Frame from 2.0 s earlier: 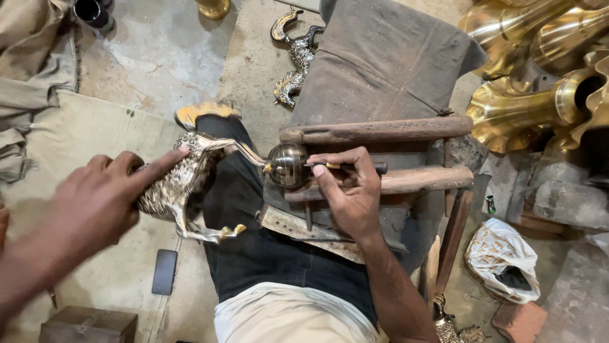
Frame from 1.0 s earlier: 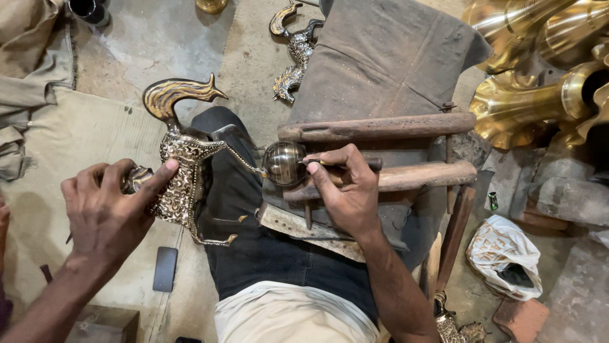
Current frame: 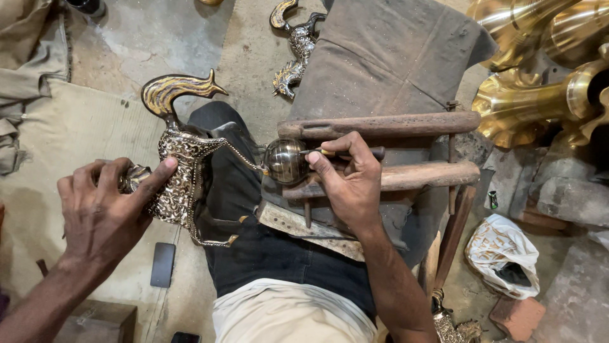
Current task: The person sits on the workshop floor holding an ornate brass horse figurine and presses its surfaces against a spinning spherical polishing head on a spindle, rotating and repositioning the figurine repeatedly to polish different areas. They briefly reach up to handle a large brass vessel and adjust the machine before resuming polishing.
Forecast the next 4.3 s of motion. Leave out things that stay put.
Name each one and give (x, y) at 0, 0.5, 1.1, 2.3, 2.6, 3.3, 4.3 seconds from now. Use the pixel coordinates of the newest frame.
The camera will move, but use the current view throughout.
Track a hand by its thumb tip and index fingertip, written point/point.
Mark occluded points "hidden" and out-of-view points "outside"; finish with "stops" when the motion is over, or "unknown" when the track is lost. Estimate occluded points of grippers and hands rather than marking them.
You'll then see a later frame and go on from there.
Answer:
ornate brass horse figurine on a ball base: (181, 176) (179, 176) (178, 183) (175, 180) (177, 181) (150, 118) (277, 60)
dark-handled engraving tool: (344, 152) (345, 161) (345, 164) (345, 170) (345, 172) (401, 199) hidden
left hand: (154, 196)/(174, 165) (151, 201)/(175, 156) (124, 212)/(174, 159) (147, 213)/(135, 203) (151, 213)/(141, 204) (103, 138)/(143, 96) (266, 65)/(239, 7)
right hand: (313, 157)/(323, 153) (315, 166)/(323, 163) (316, 169)/(323, 164) (315, 174)/(323, 172) (316, 177)/(324, 172) (373, 188)/(409, 187) (420, 317)/(464, 297)

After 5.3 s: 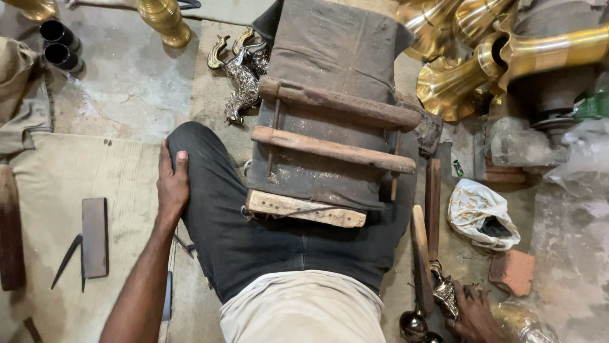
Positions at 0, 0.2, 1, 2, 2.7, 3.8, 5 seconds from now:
ornate brass horse figurine on a ball base: (447, 297) (463, 301) (461, 197) (196, 82) (182, 109) (178, 157) (185, 215)
dark-handled engraving tool: hidden hidden hidden (340, 136) (357, 136) (355, 197) (327, 163)
wooden two-rail support frame: (336, 128) (336, 128) (336, 128) (338, 124) (343, 136) (339, 154) (338, 154)
left hand: (186, 131)/(161, 117) (186, 132)/(162, 119) (202, 123)/(164, 70) (136, 33)/(160, 43) (94, 87)/(121, 87) (103, 148)/(122, 140) (105, 245)/(104, 241)
right hand: (432, 316)/(442, 255) (452, 320)/(456, 261) (496, 214)/(436, 195) (313, 159)/(331, 78) (337, 158)/(330, 115) (348, 185)/(345, 173) (302, 168)/(304, 161)

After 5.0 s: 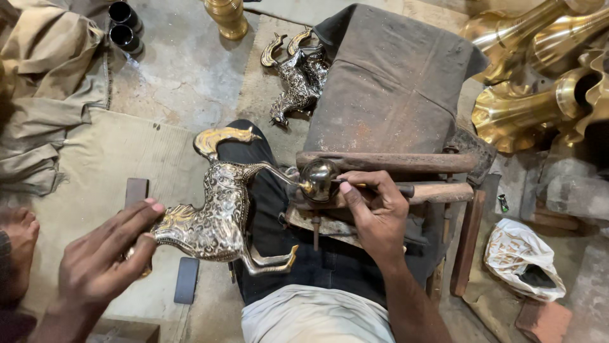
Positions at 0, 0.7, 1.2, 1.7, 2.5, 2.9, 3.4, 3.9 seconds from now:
ornate brass horse figurine on a ball base: (224, 214) (226, 218) (223, 218) (218, 214) (206, 206) (205, 205) (204, 206) (206, 193)
dark-handled engraving tool: (373, 186) (370, 173) (370, 170) (370, 175) (369, 185) (369, 183) (369, 182) (371, 192)
left hand: (149, 234)/(150, 232) (158, 250)/(169, 237) (153, 253)/(160, 233) (139, 250)/(151, 219) (136, 222)/(121, 188) (132, 226)/(114, 177) (135, 225)/(113, 179) (140, 212)/(106, 146)

